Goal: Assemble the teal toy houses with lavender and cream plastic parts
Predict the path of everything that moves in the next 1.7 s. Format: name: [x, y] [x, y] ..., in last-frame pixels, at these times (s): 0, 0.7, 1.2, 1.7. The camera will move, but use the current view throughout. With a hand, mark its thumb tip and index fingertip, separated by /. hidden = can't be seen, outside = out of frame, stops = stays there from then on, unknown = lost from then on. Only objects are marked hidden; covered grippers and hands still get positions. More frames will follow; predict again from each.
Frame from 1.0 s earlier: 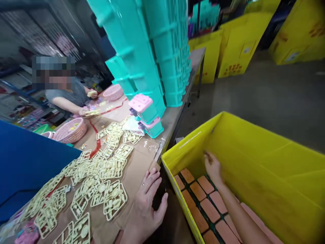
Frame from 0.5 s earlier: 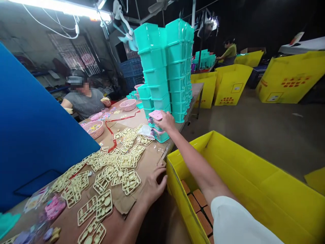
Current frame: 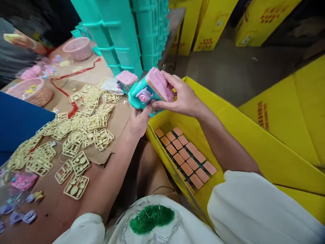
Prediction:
teal toy house with pink lid: [150, 88] [171, 118] [164, 122] hidden
left hand: [154, 100]/[150, 93] [141, 127]/[132, 107] [136, 130]/[136, 114] [135, 129]/[137, 114]
right hand: [163, 83]/[160, 73] [169, 115]/[172, 111] [164, 133]/[166, 128] unknown

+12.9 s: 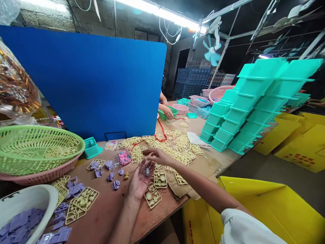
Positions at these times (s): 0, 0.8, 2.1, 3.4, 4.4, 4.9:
bunch of small clear plastic bags: [147, 169] [142, 170] [141, 171] [143, 171] hidden hidden

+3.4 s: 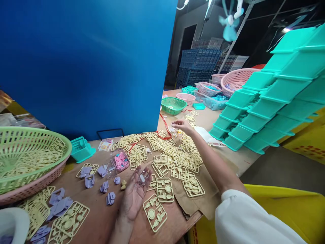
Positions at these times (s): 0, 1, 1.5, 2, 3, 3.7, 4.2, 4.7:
bunch of small clear plastic bags: [143, 179] hidden hidden hidden [145, 182] [144, 180] [140, 176] [125, 201]
pink plastic lid: hidden hidden hidden hidden [161, 124] [171, 114] [229, 149] [218, 154]
right hand: [167, 127]/[169, 126] [184, 115]/[188, 111] [191, 112]/[191, 114] unknown

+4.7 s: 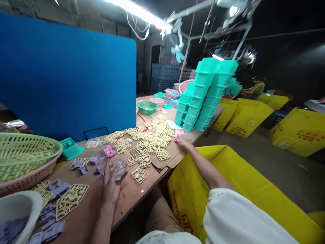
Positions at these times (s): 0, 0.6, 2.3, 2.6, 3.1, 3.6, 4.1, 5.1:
bunch of small clear plastic bags: [119, 170] [123, 164] stops
teal toy house shell: hidden hidden [207, 65] [205, 66] [207, 66] [200, 61] [126, 174] [106, 197]
left hand: [119, 163]/[111, 156] [130, 172]/[121, 158] unknown
right hand: [173, 137]/[177, 136] [153, 158]/[150, 152] [200, 76]/[211, 64] [195, 72]/[202, 60] [195, 69]/[207, 56] [191, 70]/[206, 54] [138, 187]/[131, 164] [116, 202]/[116, 178]

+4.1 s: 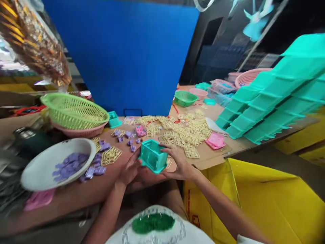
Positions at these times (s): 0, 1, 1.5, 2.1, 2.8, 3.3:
teal toy house shell: [153, 156] [132, 167] [130, 172] [125, 170] [125, 171] [122, 177]
left hand: [142, 158]/[145, 146] [134, 175]/[120, 159] [121, 164]/[121, 158] [124, 175]/[115, 161] [127, 178]/[116, 162] [98, 180]/[104, 168]
right hand: [162, 172]/[161, 149] [139, 174]/[143, 156] [133, 160]/[142, 172] [122, 147]/[130, 153] [80, 157]/[79, 160] [85, 167]/[88, 169]

